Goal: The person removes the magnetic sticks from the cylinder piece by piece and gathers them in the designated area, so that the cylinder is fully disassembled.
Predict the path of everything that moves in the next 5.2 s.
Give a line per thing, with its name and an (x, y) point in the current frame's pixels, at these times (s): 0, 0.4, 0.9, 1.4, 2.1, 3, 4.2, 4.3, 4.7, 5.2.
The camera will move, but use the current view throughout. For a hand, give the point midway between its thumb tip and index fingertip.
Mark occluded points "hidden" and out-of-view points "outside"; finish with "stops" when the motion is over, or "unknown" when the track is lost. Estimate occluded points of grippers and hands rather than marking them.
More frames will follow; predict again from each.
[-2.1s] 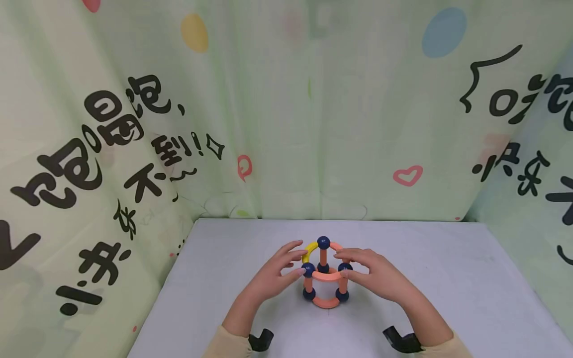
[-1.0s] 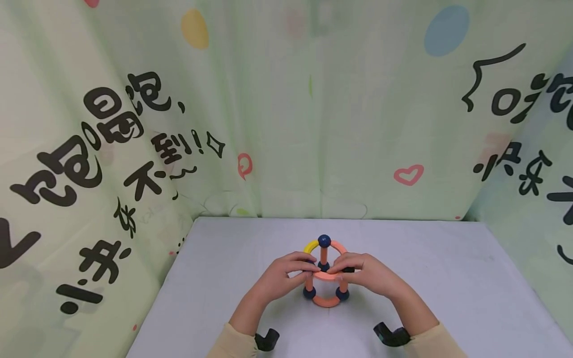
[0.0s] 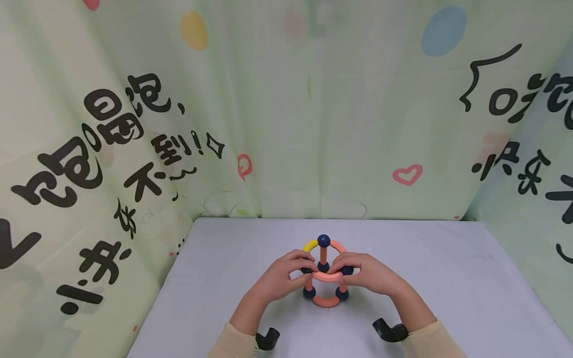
curved pink magnetic stick: (327, 276) (328, 277) (327, 276) (332, 281) (332, 280) (332, 280) (318, 283) (316, 282) stops
dark blue magnetic ball: (347, 268) (349, 269) (348, 268) (347, 267) (347, 267) (347, 268) (335, 280) (333, 280) stops
curved pink magnetic stick: (340, 247) (340, 247) (340, 247) (340, 247) (340, 247) (341, 250) (342, 261) stops
straight pink magnetic stick: (344, 285) (344, 285) (344, 285) (344, 285) (344, 285) (344, 283) (332, 294) stops
left hand: (322, 272) (322, 272) (322, 267) (318, 265) (317, 278) (321, 287) (313, 277) (312, 276) (310, 274) (306, 280)
right hand: (338, 274) (340, 274) (340, 270) (339, 265) (355, 246) (347, 244) (349, 256) (349, 256) (347, 256) (349, 249)

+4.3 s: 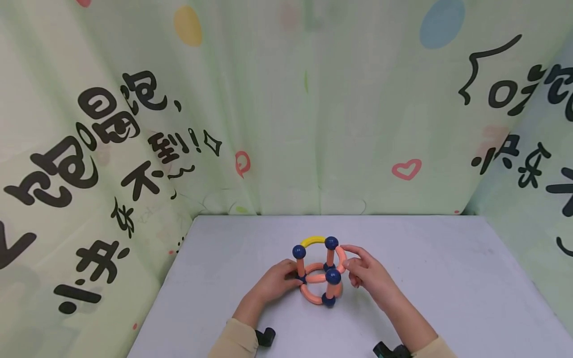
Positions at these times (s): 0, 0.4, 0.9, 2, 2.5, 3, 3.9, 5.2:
curved pink magnetic stick: (316, 278) (314, 277) (314, 276) (314, 276) (312, 276) (304, 277) (264, 269) (261, 268)
left hand: (312, 273) (310, 271) (306, 277) (332, 273) (329, 273) (322, 274) (280, 265) (314, 272)
right hand: (348, 252) (347, 252) (349, 246) (343, 241) stops

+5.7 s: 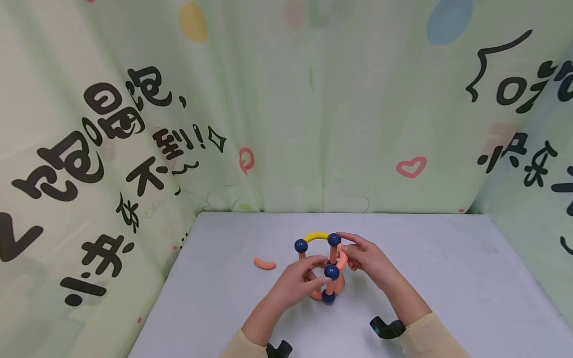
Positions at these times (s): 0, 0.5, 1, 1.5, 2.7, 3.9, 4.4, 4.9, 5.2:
dark blue magnetic ball: (331, 271) (332, 271) (331, 270) (329, 271) (329, 271) (311, 272) (281, 260) (267, 255) (267, 256)
left hand: (337, 267) (341, 269) (340, 269) (339, 269) (339, 268) (321, 269) (292, 257) (277, 251) (277, 252)

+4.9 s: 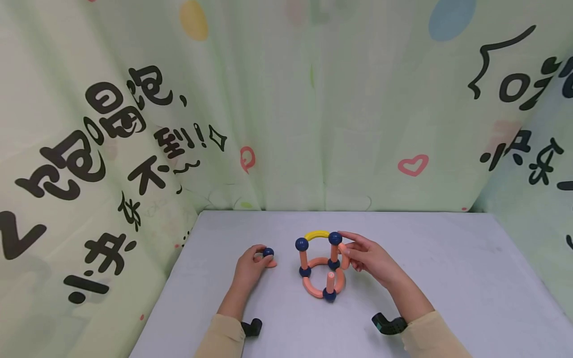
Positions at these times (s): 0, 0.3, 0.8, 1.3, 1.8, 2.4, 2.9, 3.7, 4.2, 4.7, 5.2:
curved pink magnetic stick: (346, 256) (346, 256) (345, 256) (345, 256) (347, 256) (350, 257) (357, 257) (383, 258) (391, 261) stops
left hand: (278, 249) (278, 250) (277, 250) (290, 239) (311, 241) stops
right hand: (345, 239) (345, 239) (346, 239) (347, 240) (348, 241) (351, 241) (361, 247) (392, 253) (401, 254) (401, 258) (402, 259)

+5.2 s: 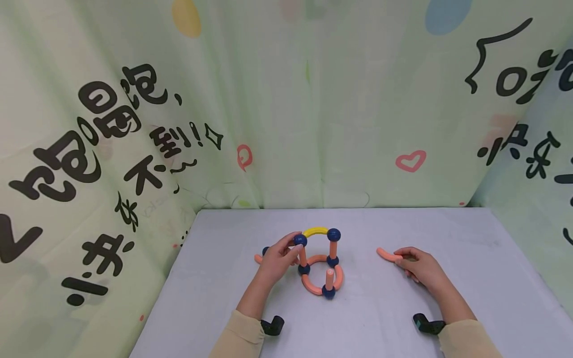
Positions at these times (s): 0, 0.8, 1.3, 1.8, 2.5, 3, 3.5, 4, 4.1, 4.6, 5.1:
straight pink magnetic stick: (329, 279) (329, 279) (329, 279) (329, 279) (329, 278) (328, 278) (329, 273) (347, 268) (353, 266) (389, 255) (412, 256)
right hand: (400, 255) (393, 249) (357, 264) (337, 274) (333, 278) (332, 278) (334, 273) (351, 267) (356, 264) (395, 248) (416, 249)

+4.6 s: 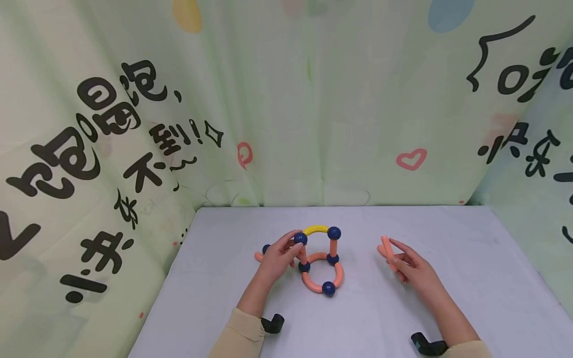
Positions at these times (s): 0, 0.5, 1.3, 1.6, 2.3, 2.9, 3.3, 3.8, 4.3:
straight pink magnetic stick: (389, 253) (413, 254) (409, 259) stops
right hand: (396, 246) (416, 247) (415, 255) (415, 256) (415, 258) (381, 233) (346, 229) (327, 227) (325, 227)

